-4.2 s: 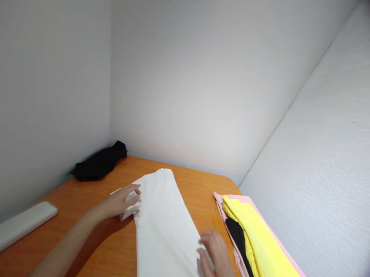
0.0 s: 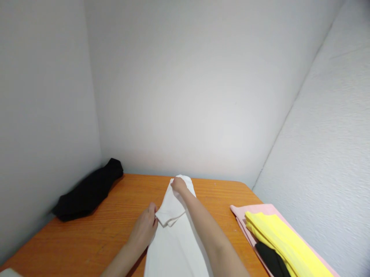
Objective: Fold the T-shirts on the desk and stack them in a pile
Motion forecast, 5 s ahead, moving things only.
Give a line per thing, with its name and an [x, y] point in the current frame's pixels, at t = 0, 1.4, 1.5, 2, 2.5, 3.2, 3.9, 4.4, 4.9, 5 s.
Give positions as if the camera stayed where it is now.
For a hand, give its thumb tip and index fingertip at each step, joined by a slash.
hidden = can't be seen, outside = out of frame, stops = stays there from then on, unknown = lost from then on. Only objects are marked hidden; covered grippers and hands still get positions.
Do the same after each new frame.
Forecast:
white T-shirt: [176, 229] [178, 233] [178, 233] [176, 235] [177, 228] [170, 227] [176, 237] [177, 255] [177, 274] [176, 275]
right hand: [171, 183]/[174, 182] [185, 190]/[187, 194] [186, 193]/[187, 195] [166, 214]/[168, 211] [171, 183]/[176, 182] [163, 182]/[165, 180] [166, 203]/[165, 192] [179, 219]/[182, 203] [187, 241]/[188, 218] [188, 241]/[189, 218]

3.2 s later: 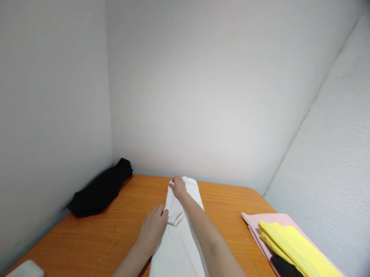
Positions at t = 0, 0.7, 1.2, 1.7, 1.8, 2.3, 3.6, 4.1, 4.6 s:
white T-shirt: [179, 231] [185, 242] [187, 261] outside outside outside [186, 263] outside outside
left hand: [159, 222]/[166, 222] [176, 235]/[177, 215] [177, 234]/[181, 216] [179, 265]/[176, 236] [182, 267]/[180, 237] outside [185, 223]/[189, 215] [185, 221]/[188, 215] outside/[178, 247]
right hand: [172, 184]/[173, 181] [175, 205]/[174, 194] [189, 222]/[191, 207] [198, 247]/[198, 222] [199, 246]/[199, 223] outside [195, 274]/[185, 237] outside outside/[197, 247]

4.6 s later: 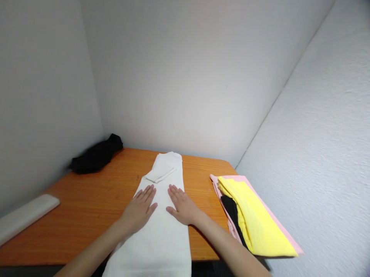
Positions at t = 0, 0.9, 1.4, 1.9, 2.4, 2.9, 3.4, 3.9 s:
right hand: [168, 210]/[169, 191] [187, 259]/[177, 240] unknown

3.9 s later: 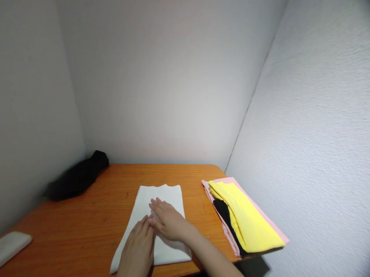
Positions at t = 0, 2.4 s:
white T-shirt: [156, 225] [239, 218]
left hand: [152, 236]/[156, 224] [212, 180]/[199, 181]
right hand: [151, 223]/[150, 209] [264, 227]/[267, 229]

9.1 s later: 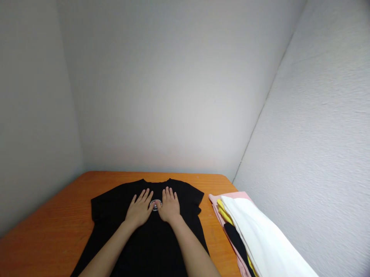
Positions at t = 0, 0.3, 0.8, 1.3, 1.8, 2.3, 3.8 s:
black T-shirt with round logo: [150, 235] [147, 228] [150, 228] [151, 227] [151, 231] [149, 243] [149, 249]
left hand: [156, 202]/[153, 192] [154, 197]/[153, 188] [146, 196]/[145, 187] [133, 195]/[131, 186] [157, 216]/[154, 203] [154, 231]/[154, 215] outside/[143, 252]
right hand: [157, 199]/[164, 189] [157, 194]/[164, 185] [172, 191]/[178, 184] [172, 191]/[179, 184] [172, 192]/[179, 185] [156, 213]/[160, 200] outside/[164, 264]

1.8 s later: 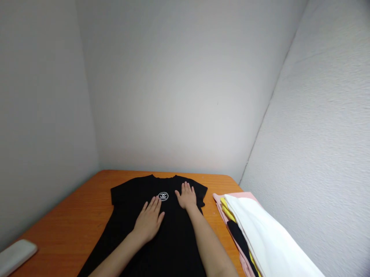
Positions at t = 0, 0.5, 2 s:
black T-shirt with round logo: [157, 226] [155, 236] [155, 240]
left hand: [163, 212]/[160, 201] [159, 225]/[159, 211] [148, 272]/[149, 243]
right hand: [177, 191]/[184, 185] [161, 209]/[165, 198] outside/[168, 253]

